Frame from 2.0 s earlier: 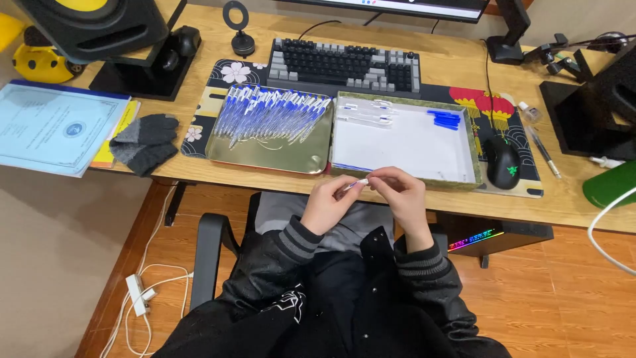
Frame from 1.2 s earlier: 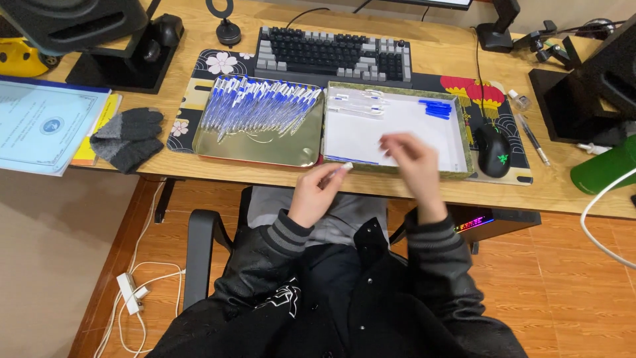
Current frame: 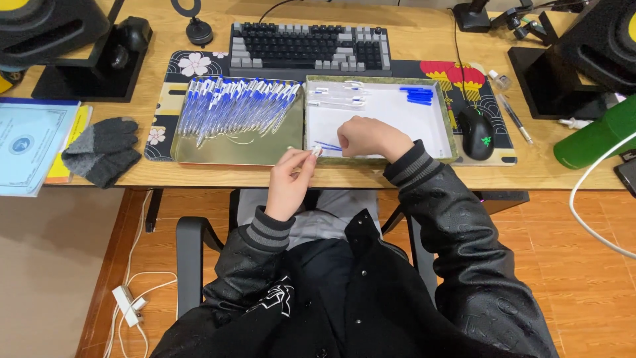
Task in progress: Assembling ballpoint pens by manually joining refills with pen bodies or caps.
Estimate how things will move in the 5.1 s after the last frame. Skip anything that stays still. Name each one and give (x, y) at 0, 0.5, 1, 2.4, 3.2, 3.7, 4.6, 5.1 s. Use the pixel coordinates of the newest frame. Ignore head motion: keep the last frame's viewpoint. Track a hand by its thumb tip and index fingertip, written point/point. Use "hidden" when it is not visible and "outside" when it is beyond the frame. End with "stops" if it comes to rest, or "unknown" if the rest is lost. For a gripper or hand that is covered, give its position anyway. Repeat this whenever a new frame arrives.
thin blue ink refill: (331, 146) (354, 104) (343, 134) (321, 151) hidden hidden hidden hidden
blue pen plunger: hidden hidden hidden hidden hidden (416, 99) (407, 94) (389, 106)
left hand: (314, 158)/(319, 152) (316, 158)/(321, 145) (310, 156)/(310, 142) (323, 164)/(324, 152) (325, 165)/(325, 153) (323, 166)/(324, 154) (321, 165)/(322, 153) (304, 156)/(311, 149)
right hand: (347, 154)/(345, 149) (351, 112)/(352, 105) (352, 138)/(336, 126) (339, 153)/(333, 142) (466, 116)/(469, 116) (422, 100)/(420, 97) (410, 100)/(413, 92) (385, 108)/(381, 103)

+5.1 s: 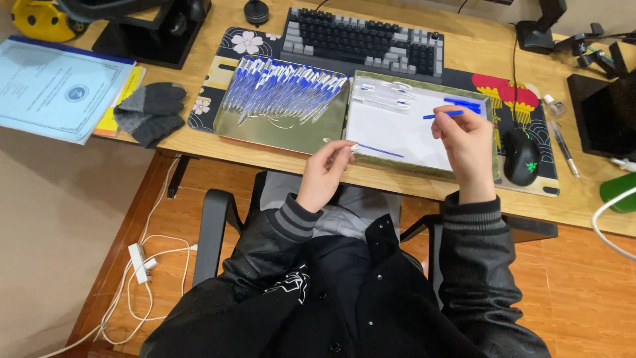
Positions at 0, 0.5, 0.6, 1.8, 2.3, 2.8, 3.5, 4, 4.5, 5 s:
clear pen barrel with white clip: (343, 152) (353, 168) (352, 168) (355, 167) (353, 169) (359, 165) (364, 162) (366, 164) (368, 161) (272, 71)
blue pen plunger: (443, 114) (387, 152) (385, 154) (377, 158) (369, 160) (376, 155) (371, 153) (372, 155) (380, 152) (283, 60)
left hand: (347, 150)/(356, 144) (370, 165)/(369, 156) (369, 166)/(369, 157) (366, 166)/(365, 159) (366, 166)/(365, 157) (368, 168)/(367, 154) (364, 164)/(366, 152) (368, 167)/(367, 154) (368, 165)/(369, 153) (278, 74)/(276, 62)
right hand: (439, 116)/(435, 110) (378, 159)/(380, 144) (377, 159)/(379, 145) (371, 160)/(371, 153) (373, 159)/(374, 157) (388, 152)/(381, 142) (381, 175)/(373, 165) (372, 182)/(379, 152) (374, 184)/(388, 148) (416, 167)/(411, 150)

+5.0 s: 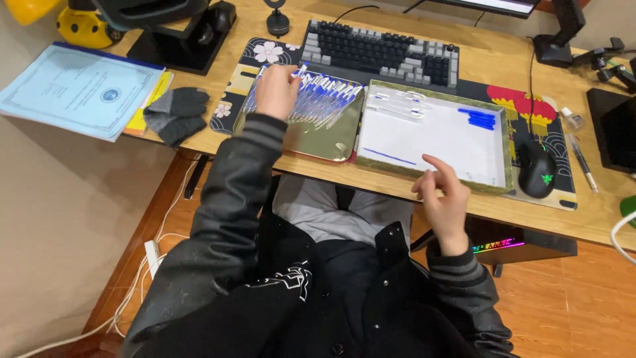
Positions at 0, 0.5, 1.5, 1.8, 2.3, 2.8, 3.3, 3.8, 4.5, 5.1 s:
clear pen barrel with white clip: (292, 78) (276, 97) stops
clear pen barrel with white clip: (394, 112) (394, 112) (394, 112) (391, 113) (391, 131) (378, 138) (377, 140) (376, 138) (389, 163) (392, 164)
left hand: (297, 81)/(296, 70) (326, 84)/(324, 81) (375, 139)/(378, 138) (374, 140)/(376, 141) (390, 138)/(391, 110) (380, 144)/(385, 125) (381, 147)/(386, 131) (380, 145)/(385, 132) (395, 171)/(403, 160) (394, 171)/(400, 160)
right hand: (428, 173)/(424, 156) (454, 136)/(452, 141) (407, 124)/(402, 116) (410, 124)/(411, 120) (397, 153)/(395, 148) (462, 177)/(461, 175) (469, 180)/(467, 177) (471, 156)/(468, 149) (404, 167)/(407, 160) (402, 166)/(399, 161)

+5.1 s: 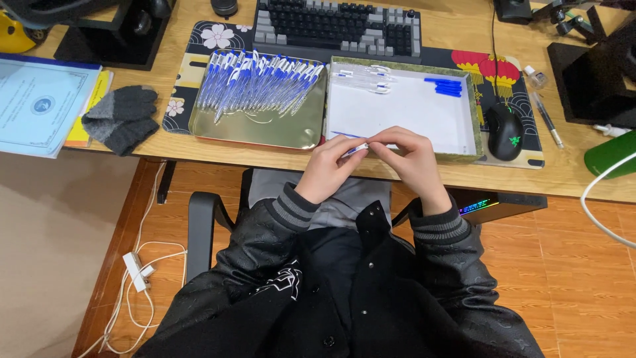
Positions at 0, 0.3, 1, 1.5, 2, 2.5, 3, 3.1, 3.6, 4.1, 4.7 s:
clear pen barrel with white clip: (356, 150) (356, 151) (342, 148) (325, 140) (326, 139) (331, 141) (336, 135) (338, 137) (343, 142) stops
thin blue ink refill: (350, 135) (350, 135) (350, 135) (356, 136) (346, 131) (379, 104) (416, 118) (421, 118) (414, 118) (398, 123) (390, 122)
left hand: (365, 153)/(369, 140) (365, 154)/(370, 142) (350, 150)/(356, 140) (331, 139)/(336, 127) (333, 141)/(337, 130) (341, 140)/(342, 131) (344, 137)/(345, 128) (346, 139)/(347, 128) (349, 144)/(355, 132) (352, 147)/(359, 132) (350, 145)/(353, 133)
right hand: (371, 146)/(368, 142) (391, 137)/(385, 133) (511, 102)/(495, 116) (369, 134)/(366, 132) (359, 137)/(366, 135) (383, 114)/(377, 98) (407, 121)/(404, 112) (411, 117)/(407, 109) (401, 122)/(394, 115) (389, 127)/(381, 121) (385, 124)/(377, 118)

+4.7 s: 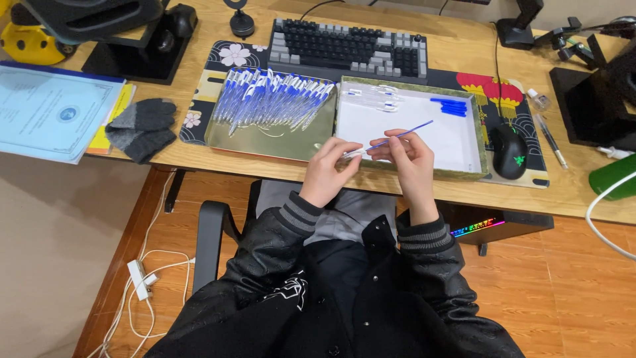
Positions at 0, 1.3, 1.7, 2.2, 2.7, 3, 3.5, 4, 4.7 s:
clear pen barrel with white clip: (353, 154) (355, 145) (354, 145) (351, 145) (345, 142) (343, 143) (339, 139) (352, 159) (361, 164)
blue pen plunger: hidden hidden hidden (451, 111) (445, 107) (445, 107) (450, 107) (432, 141) (399, 149)
left hand: (359, 158)/(362, 147) (350, 154)/(350, 145) (349, 153)/(349, 145) (348, 152)/(348, 146) (345, 150)/(343, 144) (344, 151)/(340, 143) (341, 150)/(338, 135) (355, 164)/(355, 154) (362, 168)/(363, 158)
right hand: (394, 139)/(386, 133) (429, 110)/(424, 108) (501, 127)/(501, 129) (455, 115)/(452, 114) (454, 117)/(454, 111) (454, 116)/(453, 108) (434, 109)/(435, 102) (430, 141)/(426, 137) (393, 151)/(396, 141)

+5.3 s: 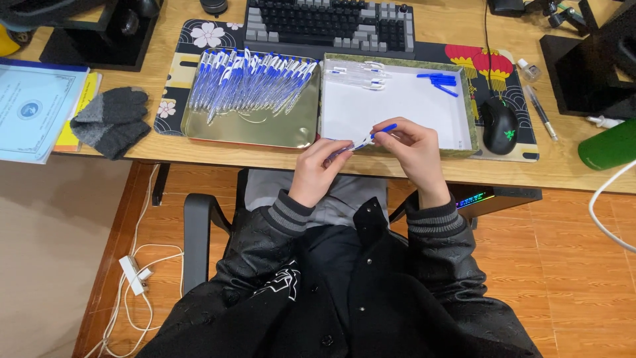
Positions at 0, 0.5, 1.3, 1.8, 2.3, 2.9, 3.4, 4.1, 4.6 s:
clear pen barrel with white clip: (352, 147) (347, 148) (348, 147) (345, 140) (339, 134) (337, 135) (340, 136) (309, 105) (276, 71)
blue pen plunger: (385, 130) (376, 131) (366, 137) (359, 127) (355, 120) (354, 121) (356, 121) hidden hidden
left hand: (349, 152)/(352, 142) (347, 153)/(349, 142) (347, 152)/(349, 143) (340, 148)/(342, 137) (333, 143)/(334, 135) (335, 142)/(336, 133) (335, 144)/(336, 136) (301, 122)/(303, 111) (288, 87)/(284, 80)
right hand: (374, 135)/(375, 128) (383, 127)/(383, 118) (369, 135)/(369, 132) (366, 143)/(359, 124) (369, 140)/(362, 117) (368, 140)/(363, 114) (373, 139)/(365, 113) (398, 130)/(397, 104) (447, 110)/(438, 93)

